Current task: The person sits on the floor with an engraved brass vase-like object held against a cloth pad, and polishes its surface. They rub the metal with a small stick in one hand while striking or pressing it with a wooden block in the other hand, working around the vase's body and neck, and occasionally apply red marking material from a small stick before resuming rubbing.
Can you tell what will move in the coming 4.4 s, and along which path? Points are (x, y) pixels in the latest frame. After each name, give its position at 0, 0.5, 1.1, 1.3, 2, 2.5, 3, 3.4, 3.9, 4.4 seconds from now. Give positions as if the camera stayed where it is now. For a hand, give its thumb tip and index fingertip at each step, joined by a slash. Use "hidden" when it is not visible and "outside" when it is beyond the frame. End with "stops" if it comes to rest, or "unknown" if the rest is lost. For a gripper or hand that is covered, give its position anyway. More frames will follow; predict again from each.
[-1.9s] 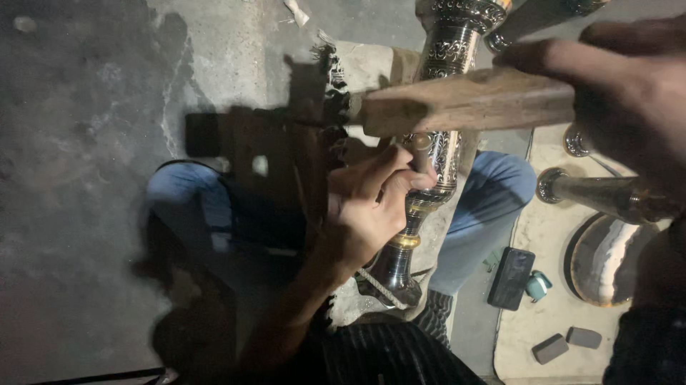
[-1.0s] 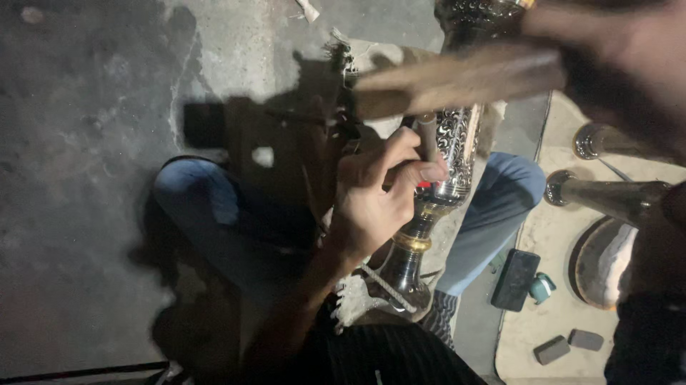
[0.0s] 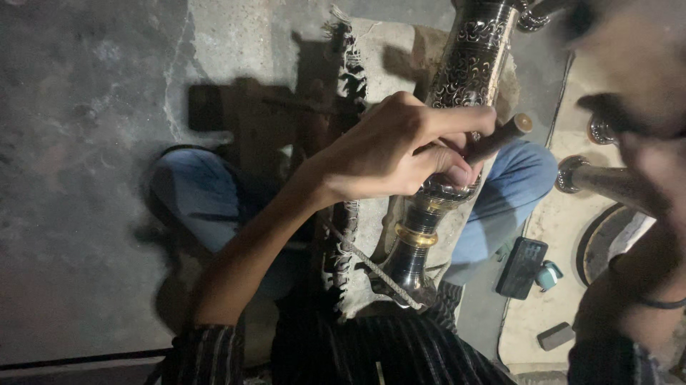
metal chisel with red tip: (494, 142) (459, 143) (360, 131) (328, 130) (307, 144) (305, 145) (303, 144) (299, 145) (299, 142) (302, 139)
wooden striking block: (627, 53) (605, 24) (617, 98) (477, 186) hidden hidden hidden hidden hidden (464, 174)
left hand: (460, 158)/(493, 134) (445, 155)/(461, 125) (380, 149)/(377, 130) (354, 154)/(336, 130) (331, 160)/(312, 136) (328, 161)/(308, 137) (325, 160)/(304, 134) (320, 160)/(300, 135) (320, 155)/(300, 135) (322, 152)/(306, 137)
right hand: (555, 132)/(605, 80) (528, 110)/(564, 35) (546, 144)/(605, 99) (473, 202)/(491, 196) (516, 225)/(545, 218) (522, 221)/(539, 218) (552, 218)/(556, 218) (467, 187)/(469, 177) (410, 205)/(416, 185) (462, 170)/(470, 168)

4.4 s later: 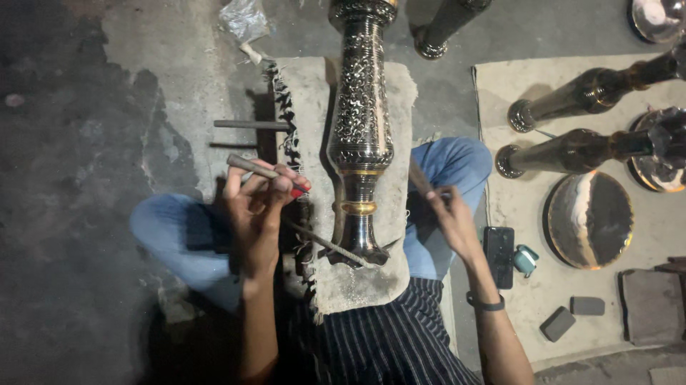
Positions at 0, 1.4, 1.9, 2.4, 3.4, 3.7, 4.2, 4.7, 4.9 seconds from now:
metal chisel with red tip: (267, 173) (351, 145) (355, 151) (357, 150) (355, 153) (357, 156) (349, 154) (291, 163) (286, 180)
wooden striking block: (426, 187) (376, 54) (294, 120) (282, 101) (251, 94) (314, 141) (311, 133) (509, 55) (477, 175)
left hand: (285, 180)/(271, 172) (376, 157)/(364, 153) (380, 162)/(366, 156) (380, 161)/(370, 157) (376, 163)/(368, 156) (377, 164)/(367, 161) (375, 160)/(362, 158) (311, 170)/(298, 162) (306, 186)/(287, 174)
right hand: (422, 183)/(430, 182) (445, 90)/(441, 32) (395, 53)/(356, 37) (383, 65)/(349, 55) (399, 54)/(334, 46) (410, 59)/(354, 62) (441, 63)/(377, 59) (474, 120)/(516, 80) (453, 195)/(476, 182)

